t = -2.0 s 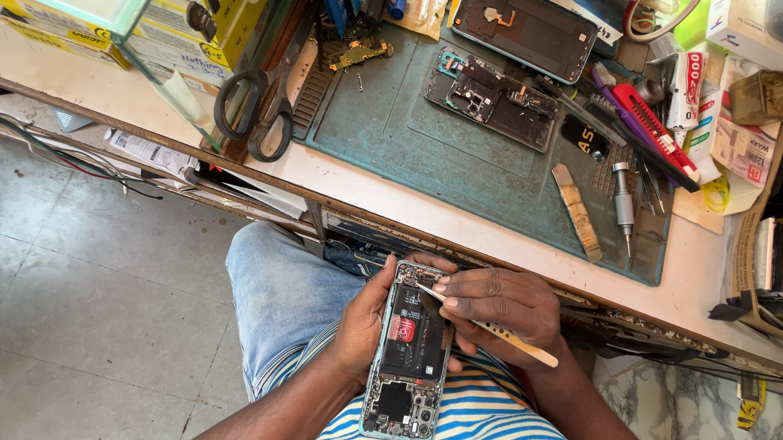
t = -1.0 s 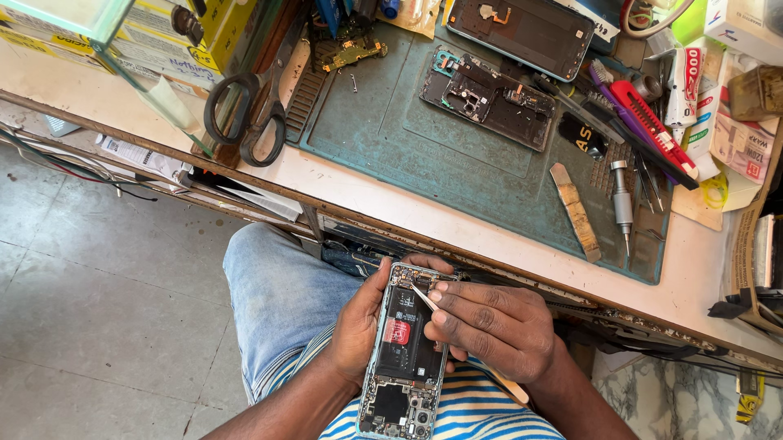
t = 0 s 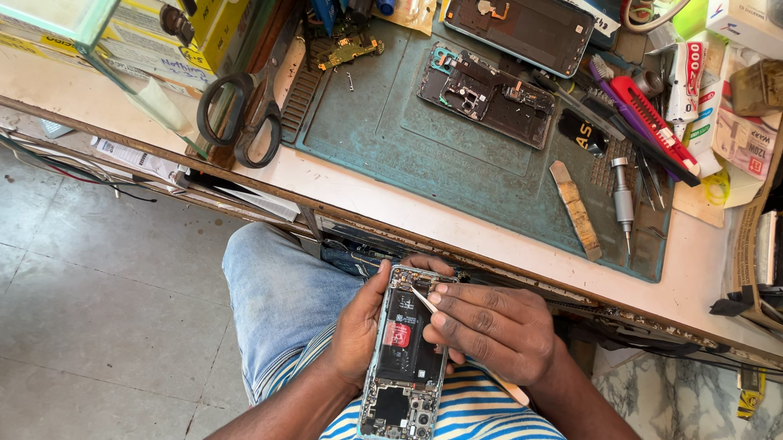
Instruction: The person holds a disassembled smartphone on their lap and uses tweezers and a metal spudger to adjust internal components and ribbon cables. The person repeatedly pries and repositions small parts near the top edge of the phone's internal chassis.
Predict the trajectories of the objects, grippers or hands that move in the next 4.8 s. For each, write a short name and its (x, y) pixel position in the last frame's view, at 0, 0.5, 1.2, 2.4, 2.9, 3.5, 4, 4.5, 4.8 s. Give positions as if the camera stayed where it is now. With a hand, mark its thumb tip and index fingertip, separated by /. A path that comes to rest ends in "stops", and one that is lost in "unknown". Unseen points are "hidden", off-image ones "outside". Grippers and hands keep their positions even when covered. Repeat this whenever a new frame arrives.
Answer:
opened smartphone with red battery label: (406, 353) (407, 352) (407, 352) (409, 351) (412, 357) (415, 367) stops
left hand: (380, 256)/(445, 269) (381, 257)/(444, 266) (386, 254)/(449, 268) (391, 257)/(451, 272) (390, 264)/(448, 277) (391, 269)/(449, 284) (394, 266)/(450, 284) (398, 270)/(454, 287) (399, 269)/(454, 289)

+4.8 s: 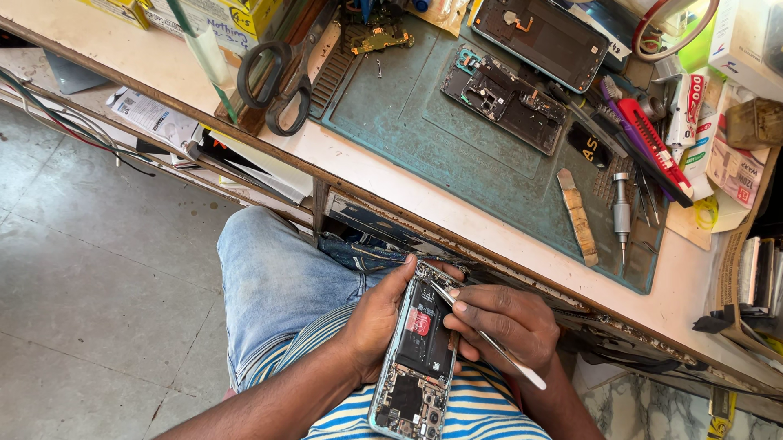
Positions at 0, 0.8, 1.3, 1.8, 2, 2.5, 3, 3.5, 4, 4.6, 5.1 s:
metal tweezers with perforated handle: (487, 335) (487, 336) (493, 332) (485, 342) (485, 342) (486, 339) (549, 293) (532, 290) (530, 274) (530, 279) (522, 240)
left hand: (408, 253)/(461, 277) (407, 254)/(461, 277) (410, 254)/(461, 277) (408, 251)/(461, 273) (408, 249)/(462, 272) (411, 248)/(463, 271) (417, 244)/(476, 299) (410, 250)/(469, 307) (411, 252)/(467, 277) (419, 251)/(475, 307) (428, 256)/(483, 280)
right hand: (445, 324)/(456, 303) (443, 322)/(460, 304) (450, 320)/(465, 303) (437, 329)/(455, 306) (438, 327)/(456, 305) (444, 321)/(462, 302) (507, 290)/(511, 275) (483, 286)/(486, 269) (485, 275)/(486, 261) (480, 281)/(483, 264) (487, 256)/(486, 252)

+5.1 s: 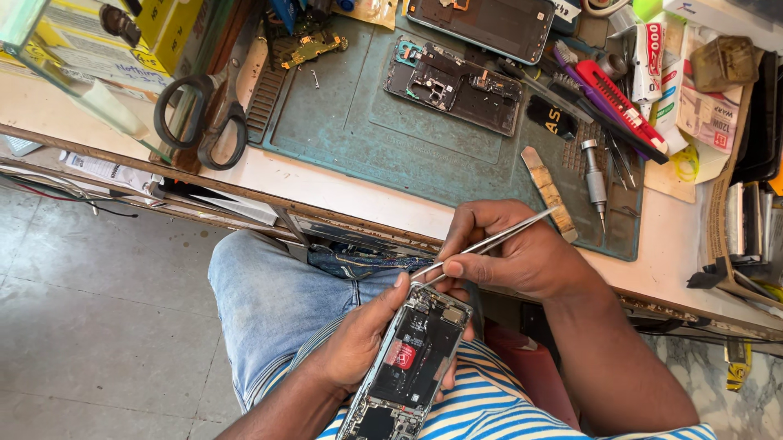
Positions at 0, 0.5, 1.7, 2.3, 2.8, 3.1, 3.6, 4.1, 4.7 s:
metal tweezers with perforated handle: (485, 244) (478, 239) (475, 242) (497, 252) (517, 310) (516, 306) (516, 305) (499, 256) (524, 300)
left hand: (397, 273)/(460, 285) (392, 275)/(456, 268) (399, 286)/(456, 273) (401, 286)/(462, 284) (402, 282)/(461, 318) (403, 281)/(461, 315) (401, 283)/(455, 327) (409, 281)/(471, 307) (405, 288)/(468, 336)
right hand: (451, 267)/(452, 261) (453, 262)/(453, 257) (453, 265)/(452, 257) (469, 278)/(472, 265) (461, 318)/(466, 301) (461, 310)/(464, 294) (460, 305)/(468, 292) (461, 284)/(463, 273) (464, 305)/(471, 293)

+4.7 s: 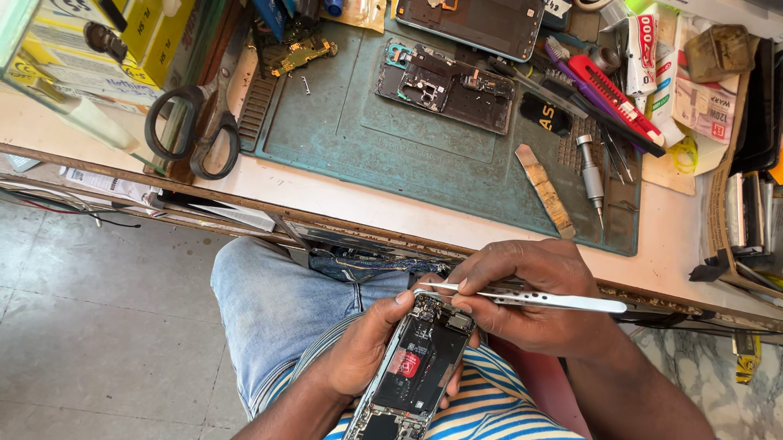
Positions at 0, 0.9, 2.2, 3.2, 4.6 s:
metal tweezers with perforated handle: (522, 297) (500, 247) (495, 241) (512, 254) (509, 317)
left hand: (406, 287)/(470, 335) (410, 287)/(468, 300) (423, 285)/(478, 315) (398, 276)/(460, 277) (404, 278)/(444, 294)
right hand: (463, 303)/(470, 290) (460, 275)/(460, 264) (468, 277)/(468, 264) (469, 276)/(467, 265) (462, 322)/(458, 306)

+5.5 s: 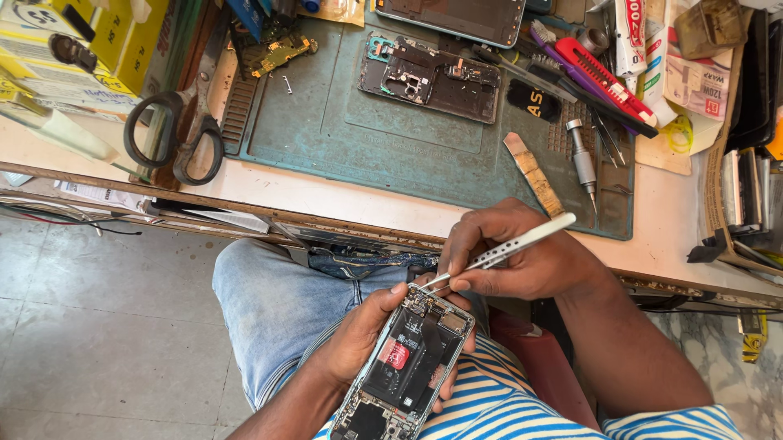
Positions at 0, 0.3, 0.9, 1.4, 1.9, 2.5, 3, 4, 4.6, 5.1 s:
metal tweezers with perforated handle: (497, 253) (507, 272) (504, 282) (493, 251) (478, 237) (507, 321) (483, 326) (460, 353) stops
left hand: (404, 278)/(471, 340) (405, 281)/(462, 320) (409, 280)/(465, 333) (409, 284)/(462, 311) (410, 283)/(474, 314) (380, 263)/(441, 273) stops
right hand: (459, 287)/(460, 273) (465, 300)/(468, 287) (458, 306)/(459, 293) (455, 293)/(459, 276) (453, 275)/(453, 261) (455, 323)/(463, 306) (441, 328)/(444, 311) (422, 349)/(428, 328) (419, 354)/(430, 333) (418, 355)/(429, 334)

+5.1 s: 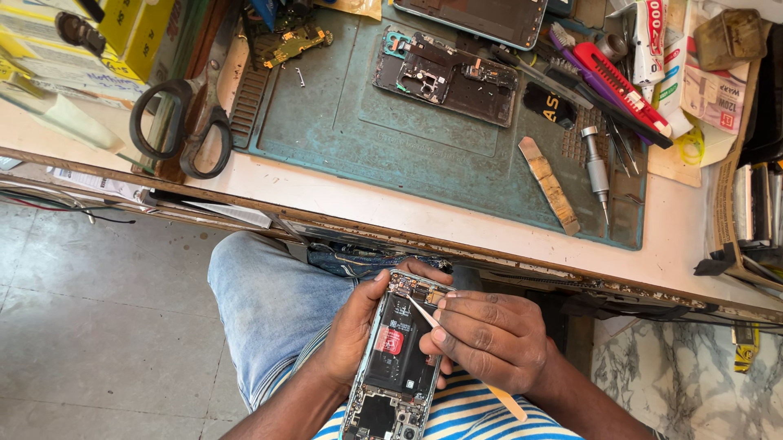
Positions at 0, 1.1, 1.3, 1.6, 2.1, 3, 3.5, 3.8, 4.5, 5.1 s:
metal tweezers with perforated handle: (466, 357) (474, 352) (472, 353) (466, 358) (465, 358) (500, 309) (493, 302) (489, 304) (508, 300) (521, 298)
left hand: (383, 266)/(443, 278) (384, 266)/(444, 278) (384, 264)/(443, 278) (386, 263)/(443, 281) (383, 263)/(440, 279) (389, 265)/(441, 280) (385, 269)/(455, 323) (382, 269)/(450, 313) (400, 266)/(467, 309) (404, 273)/(464, 295)
right hand: (422, 356)/(434, 336) (423, 351)/(439, 332) (426, 353)/(440, 331) (421, 354)/(438, 336) (420, 354)/(433, 335) (448, 314)/(460, 295) (447, 307)/(458, 291) (448, 310)/(457, 295) (467, 307)/(478, 289) (466, 298)/(473, 280)

